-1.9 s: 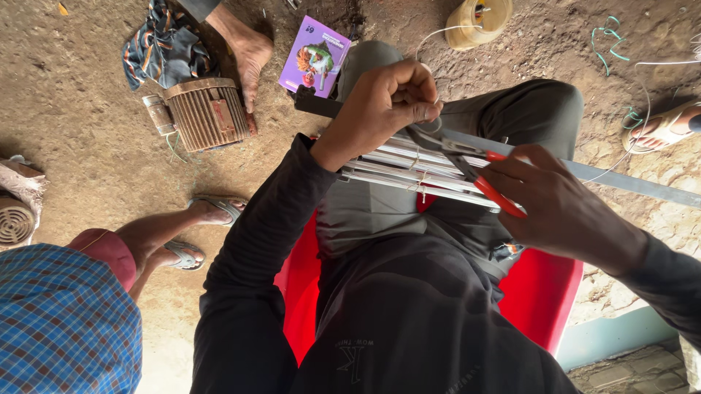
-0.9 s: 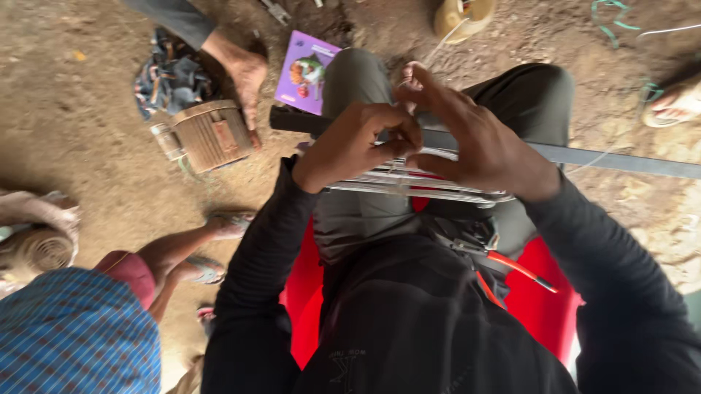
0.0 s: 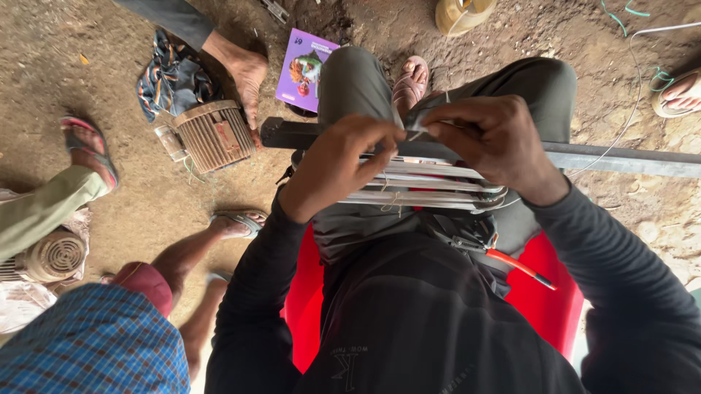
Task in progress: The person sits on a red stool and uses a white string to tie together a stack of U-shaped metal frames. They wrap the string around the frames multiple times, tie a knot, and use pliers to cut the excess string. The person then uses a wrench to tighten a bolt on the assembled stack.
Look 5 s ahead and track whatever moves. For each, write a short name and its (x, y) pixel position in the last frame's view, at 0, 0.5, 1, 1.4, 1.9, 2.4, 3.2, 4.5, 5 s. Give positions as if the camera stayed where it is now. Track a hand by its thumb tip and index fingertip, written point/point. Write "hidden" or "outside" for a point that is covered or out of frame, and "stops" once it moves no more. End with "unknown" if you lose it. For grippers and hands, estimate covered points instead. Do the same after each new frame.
metal frame stack with white coils and long bar: (407, 178) (417, 181) (414, 187) (429, 184) (429, 183) (407, 183) (433, 182) (423, 198) (423, 198)
white string: (414, 131) (428, 145) (464, 110) (455, 103) (456, 102) (480, 118) (473, 87) (479, 114) (426, 161)
left hand: (392, 157)/(398, 137) (413, 170)/(385, 175) (405, 169)/(409, 161) (404, 165)/(407, 171) (406, 170)/(411, 168) (409, 145)/(401, 136) (406, 160)/(398, 167) (415, 164)/(428, 142) (417, 170)/(415, 139)
right hand: (434, 132)/(428, 125) (439, 147)/(442, 139) (415, 166)/(414, 163) (418, 163)/(414, 169) (420, 163)/(412, 165) (427, 180)/(411, 162) (416, 162)/(416, 168) (426, 183)/(426, 173) (428, 156)/(428, 146)

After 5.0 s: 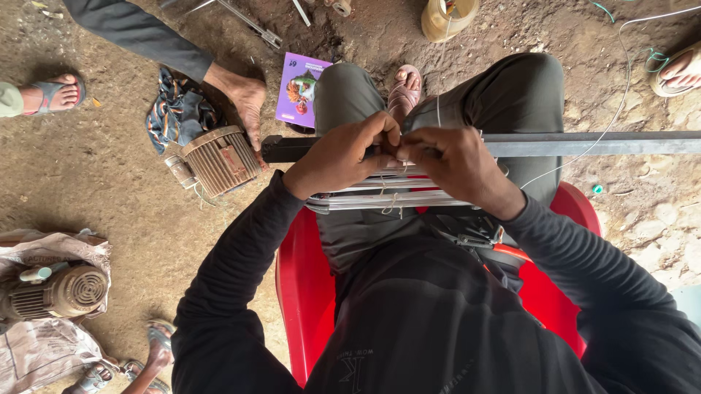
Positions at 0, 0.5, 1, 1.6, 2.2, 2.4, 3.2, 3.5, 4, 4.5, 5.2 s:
white string: (405, 159) (398, 163) (396, 163) (406, 175) (404, 168) (421, 163) (408, 145) (408, 146) (405, 149) (396, 164) (397, 163)
left hand: (398, 168)/(392, 139) (406, 181)/(386, 166) (380, 140)/(368, 144) (403, 184)/(406, 178) (406, 156)/(402, 152) (412, 163)/(410, 158) (407, 182)/(395, 148) (400, 177)/(395, 163) (393, 169)/(398, 163) (392, 166)/(394, 160) (394, 171)/(387, 163)
right hand: (407, 154)/(406, 145) (411, 161)/(404, 165) (417, 201)/(424, 197) (410, 172)/(414, 195) (412, 193)/(418, 198) (382, 211)/(400, 209) (416, 154)/(423, 153) (416, 147)/(416, 136) (432, 170)/(435, 162) (402, 176)/(406, 163) (402, 172)/(409, 161)

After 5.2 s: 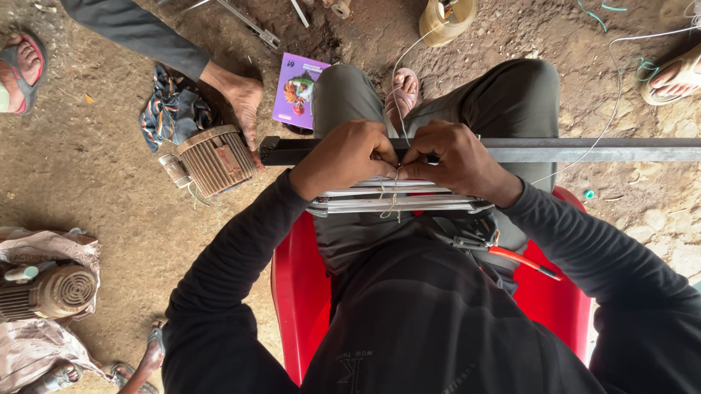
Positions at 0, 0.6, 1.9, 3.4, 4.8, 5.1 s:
red-handled pliers: (484, 247) (484, 247) (484, 247) (484, 247) (426, 167) (414, 162)
white string: (398, 166) (406, 168) (403, 164) (408, 144) (379, 141) (379, 126)
left hand: (394, 175)/(388, 166) (389, 187)/(379, 179) (396, 167)/(398, 145) (412, 157)/(415, 136) (397, 139)/(397, 123) (391, 134)/(391, 120)
right hand: (402, 176)/(409, 165) (420, 171)/(435, 164) (411, 168)/(421, 143) (499, 288)/(515, 234) (471, 207)/(450, 182) (452, 196)/(431, 174)

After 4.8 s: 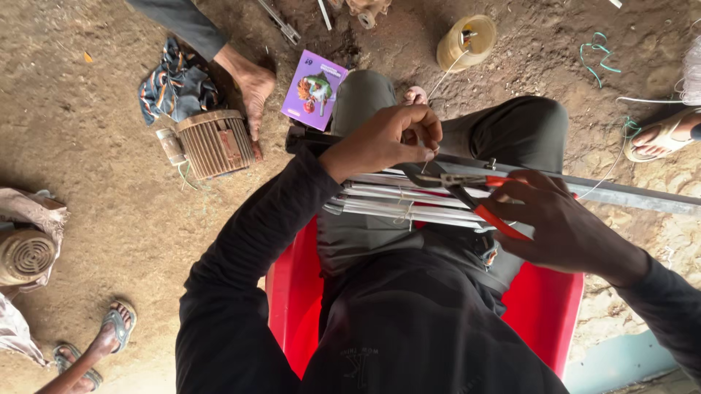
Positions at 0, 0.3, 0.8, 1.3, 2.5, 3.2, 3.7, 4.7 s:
red-handled pliers: (466, 192) (453, 185) (508, 302) (502, 290) (604, 231) (588, 214) (584, 239) (584, 210)
metal frame stack with white coils and long bar: (400, 197) (400, 197) (400, 197) (414, 206) (427, 140) (439, 134) stops
white string: (427, 160) (430, 146) (439, 121) (514, 83) stops
left hand: (434, 158)/(436, 142) (429, 152)/(431, 138) (430, 140)/(427, 131) (397, 169)/(386, 147) (370, 101)/(375, 78) (493, 116)/(497, 103) (545, 127)/(544, 129) (565, 140)/(590, 131)
right hand: (495, 235)/(479, 208) (477, 222)/(461, 197) (536, 350)/(520, 320) (508, 334)/(496, 290) (591, 283)/(595, 246) (569, 269)/(580, 239) (564, 283)/(569, 245) (575, 257)/(574, 214)

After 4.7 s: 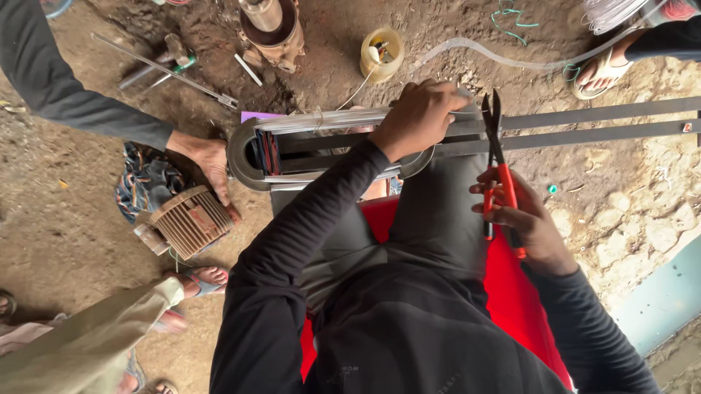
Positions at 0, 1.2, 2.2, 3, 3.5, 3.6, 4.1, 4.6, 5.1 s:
red-handled pliers: (497, 170) (436, 81) stops
metal frame stack with white coils and long bar: (329, 149) (315, 158) (443, 152) (376, 177) (339, 111) (339, 111) (345, 155) (329, 146) (182, 107)
silver ring wrench: hidden (292, 155) (292, 155) (250, 167) (178, 189) (210, 232) (471, 163) (445, 136) (333, 129)
left hand: (451, 117)/(467, 101) (266, 188)/(215, 194) (296, 183)/(291, 183) (304, 191)/(303, 205) (259, 240)/(260, 233) (306, 268)/(301, 246) (227, 161)/(223, 153) (208, 141)/(218, 151) (253, 150)/(260, 154)
right hand: (496, 217)/(485, 178) (402, 100)/(409, 83) (408, 159)/(411, 159) (484, 91)/(486, 92) (268, 243)/(264, 175) (270, 258)/(256, 202) (465, 163)/(458, 148) (451, 128)/(432, 140) (390, 107)/(341, 121)

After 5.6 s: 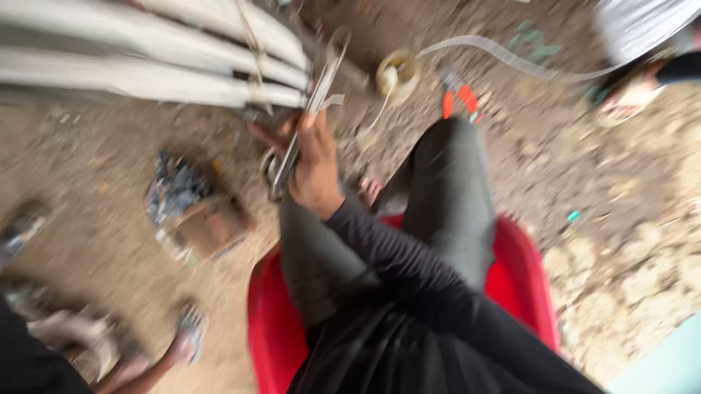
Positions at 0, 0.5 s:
metal frame stack with white coils and long bar: (175, 53) (243, 52)
silver ring wrench: (311, 113) (382, 180)
left hand: (203, 29)/(204, 41) outside
right hand: (309, 121)/(294, 120) (380, 178)/(364, 177)

